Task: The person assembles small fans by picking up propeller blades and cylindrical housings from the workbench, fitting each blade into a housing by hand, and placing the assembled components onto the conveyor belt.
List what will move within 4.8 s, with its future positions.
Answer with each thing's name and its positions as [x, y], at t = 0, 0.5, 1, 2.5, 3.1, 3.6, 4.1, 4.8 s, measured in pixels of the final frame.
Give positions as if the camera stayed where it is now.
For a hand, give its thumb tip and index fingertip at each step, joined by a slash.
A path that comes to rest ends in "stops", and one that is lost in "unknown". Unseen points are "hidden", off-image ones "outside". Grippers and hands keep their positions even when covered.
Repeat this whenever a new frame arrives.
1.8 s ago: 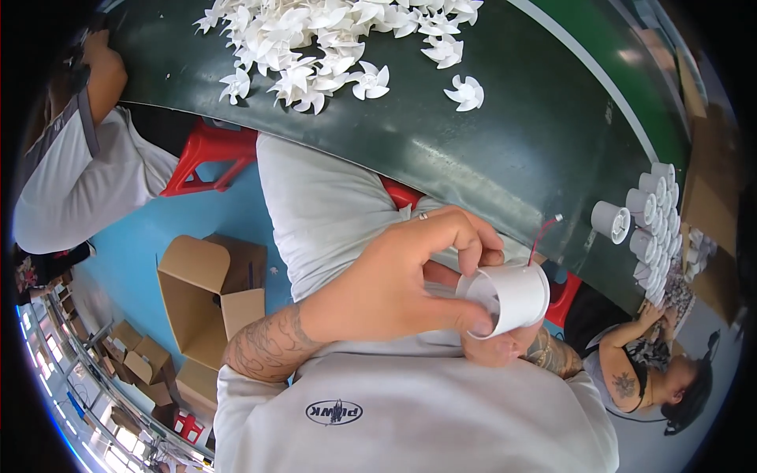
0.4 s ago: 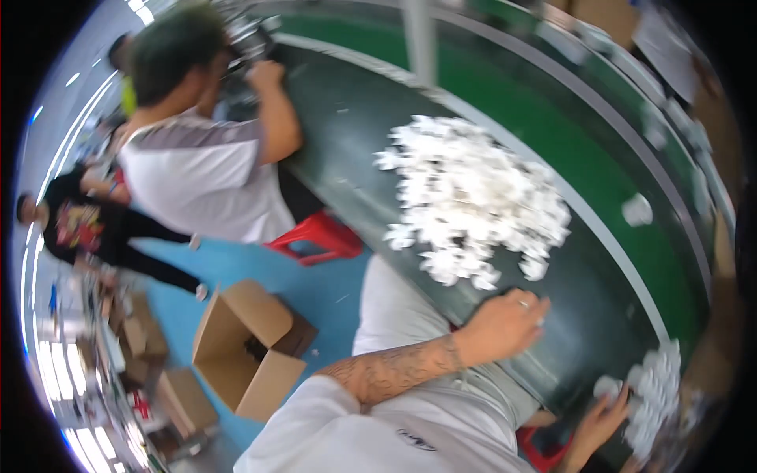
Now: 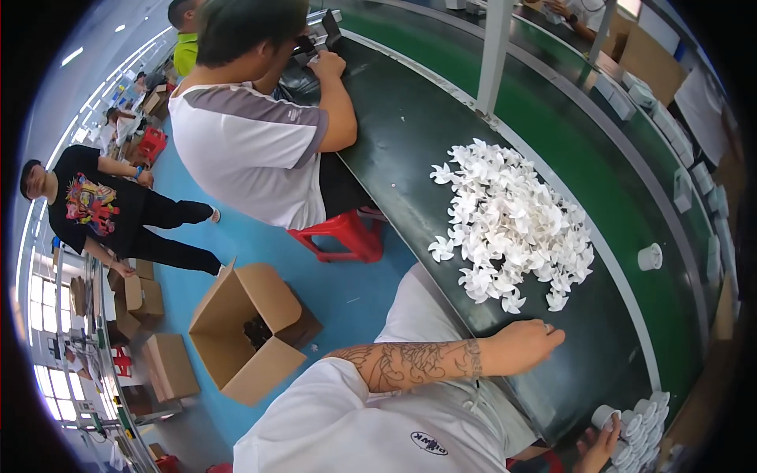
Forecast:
white cylindrical fan housing: [606, 417] [604, 420] [596, 407] [532, 448] [521, 442] [511, 436] [601, 361] [630, 216]
left hand: [543, 356]/[552, 341] [544, 355]/[555, 342] [533, 370]/[543, 359] [502, 462]/[511, 438] [505, 438]/[517, 420] [503, 432]/[516, 421] [510, 410]/[534, 386] [489, 310]/[503, 290]
right hand: [610, 426]/[612, 417] [610, 425]/[615, 417] [584, 421]/[591, 397] outside/[523, 449] [527, 441]/[512, 426] [516, 439]/[504, 423] [613, 361]/[614, 344] [636, 336]/[650, 325]

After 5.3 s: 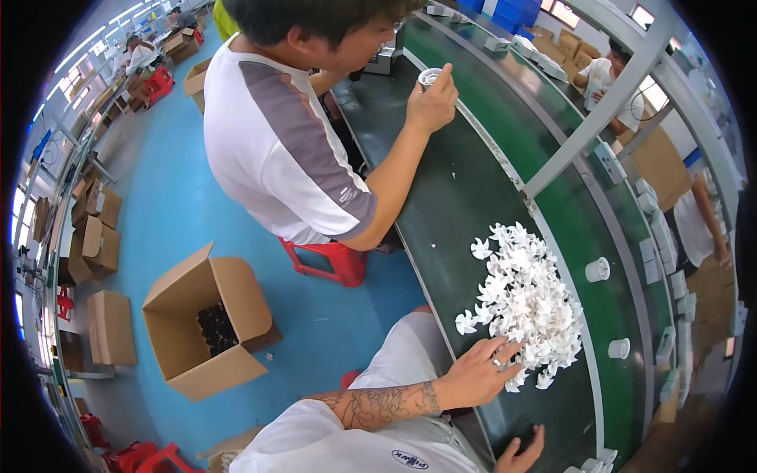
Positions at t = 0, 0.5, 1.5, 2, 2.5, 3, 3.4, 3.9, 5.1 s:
white propeller blade: hidden hidden hidden hidden [497, 375] [494, 354] [498, 373] [503, 395] [513, 421]
left hand: [502, 382]/[520, 365] [505, 382]/[518, 369] outside outside outside [492, 375]/[501, 367] [485, 371]/[497, 368] [500, 404]/[518, 397] [507, 423]/[518, 418]
right hand: [524, 438]/[545, 426] [516, 433]/[531, 423] [517, 434]/[532, 423] [512, 437]/[530, 427] [509, 451]/[526, 440] outside outside outside outside

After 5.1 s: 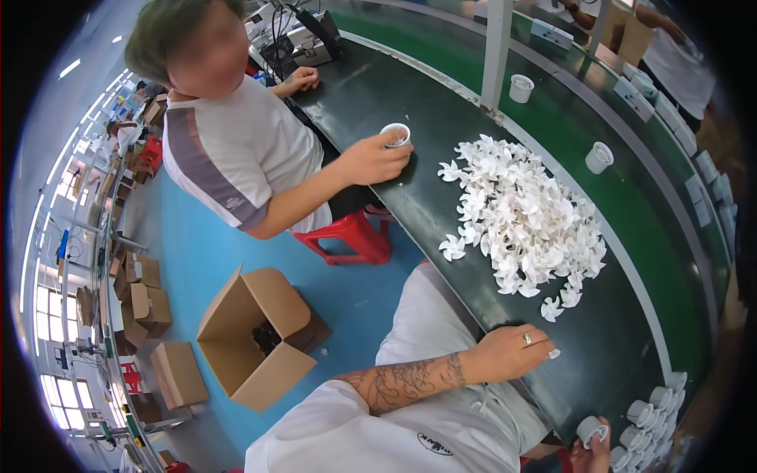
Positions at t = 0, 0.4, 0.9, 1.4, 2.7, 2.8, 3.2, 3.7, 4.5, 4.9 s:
white cylindrical fan housing: [591, 430] [592, 419] [592, 415] [589, 419] [595, 414] [594, 413] [592, 413] [593, 412] [593, 411] [590, 422]
white propeller blade: [554, 352] [495, 318] [398, 169] hidden [527, 404] [530, 407] [539, 412] [545, 412] [544, 407] [590, 334]
white cylindrical fan housing: [395, 137] [395, 137] [395, 137] [415, 151] [582, 376] [581, 377] [577, 378] [576, 376] [570, 374] [640, 324]
left hand: [541, 356]/[550, 347] [489, 323]/[493, 311] [400, 178]/[396, 163] [401, 131]/[391, 127] [535, 394]/[547, 388] [537, 394]/[551, 390] [544, 391]/[560, 393] [549, 392]/[563, 392] [545, 388]/[562, 390] [604, 343]/[612, 337]
right hand: [597, 431]/[597, 418] [596, 422]/[593, 409] [596, 417]/[593, 405] [594, 420]/[591, 407] [573, 429]/[586, 411] stops

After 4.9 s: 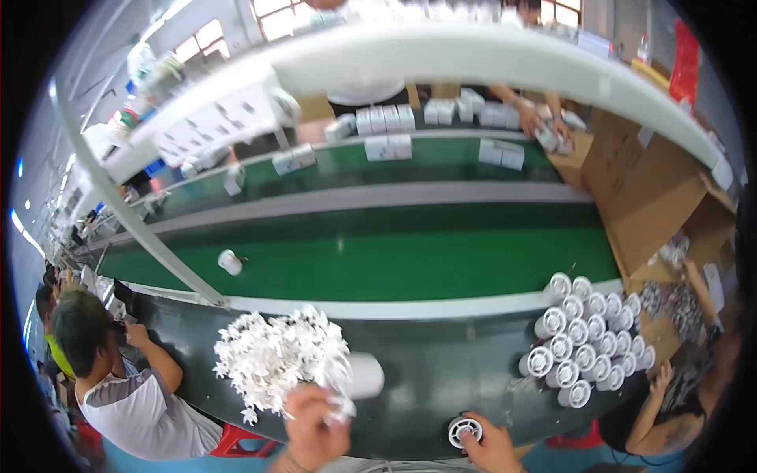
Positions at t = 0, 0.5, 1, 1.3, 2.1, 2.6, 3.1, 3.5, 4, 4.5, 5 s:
white cylindrical fan housing: [465, 433] [463, 424] [456, 423] [468, 422] [419, 472] [419, 470] [422, 464] [420, 458] [418, 452] [411, 423] [413, 412]
white propeller blade: [339, 409] [344, 401] [350, 391] [354, 384] outside outside outside [403, 468] [408, 459] [407, 423] [420, 414]
white cylindrical fan housing: [355, 376] [208, 29] [231, 25] stops
left hand: [335, 415]/[329, 410] [212, 14]/[202, 25] [200, 5]/[187, 5] [344, 381]/[345, 371] outside outside outside outside/[386, 461] [406, 466]/[407, 438] [416, 440]/[410, 410] [421, 423]/[415, 403]
right hand: [466, 435]/[467, 419] [466, 423]/[464, 414] [459, 425]/[458, 412] [475, 425]/[461, 411] [432, 453]/[385, 468] [438, 446]/outside [438, 447]/[400, 471] [437, 447]/[410, 471] [434, 443]/[408, 462] [426, 428]/[407, 442] [429, 415]/[421, 407]

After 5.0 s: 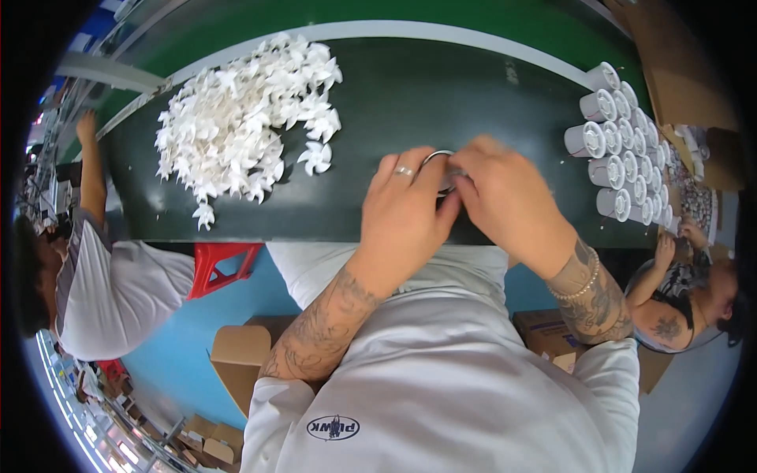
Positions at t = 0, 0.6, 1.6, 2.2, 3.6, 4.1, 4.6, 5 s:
white cylindrical fan housing: [440, 173] [446, 174] [432, 161] [411, 123] [416, 164] [515, 284] [524, 262] hidden
small motor with red wire: hidden hidden hidden hidden [467, 258] [669, 221] hidden hidden
left hand: [449, 193]/[445, 159] [457, 188]/[453, 164] [446, 181]/[433, 168] [433, 141]/[411, 121] [409, 173]/[386, 136] [520, 257]/[521, 255] [527, 248]/[523, 252] [522, 324]/[523, 323]
right hand: [467, 178]/[456, 165] [471, 165]/[473, 165] unknown

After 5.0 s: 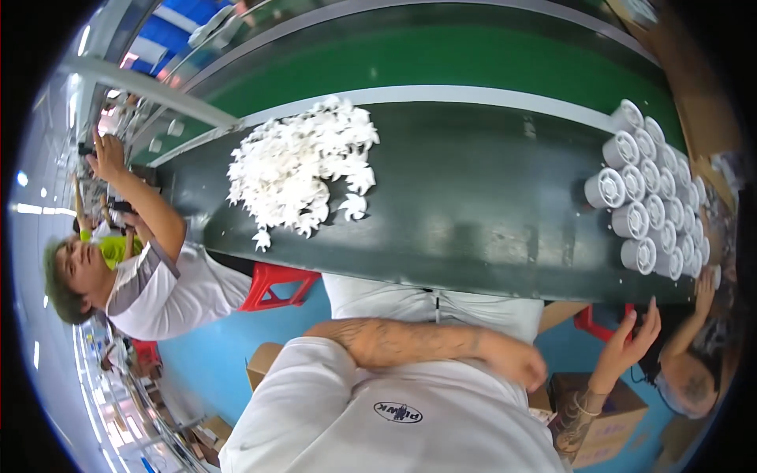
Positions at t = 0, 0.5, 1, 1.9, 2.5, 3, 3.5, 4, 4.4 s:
white cylindrical fan housing: [629, 220] [620, 210] [618, 206] [560, 229] [460, 252] [438, 270] [428, 277] [433, 258] [448, 128]
white propeller blade: [352, 207] [353, 207] [361, 216] [391, 226] [454, 273] [429, 295] [420, 300] [430, 275] hidden
left hand: [536, 375]/[539, 374] [370, 221]/[355, 204] [373, 226]/[362, 212] [398, 235]/[395, 223] [449, 278]/[452, 264] [430, 293]/[415, 291] [429, 302]/[398, 290] [439, 283]/[421, 247] [403, 248]/[392, 224]
right hand: [635, 310]/[652, 294] [617, 237]/[633, 224] [622, 220]/[635, 205] [556, 235]/[568, 221] [505, 224]/[467, 222] [489, 242]/[457, 243] [477, 246]/[461, 261] [473, 221]/[439, 226] [453, 126]/[462, 120]

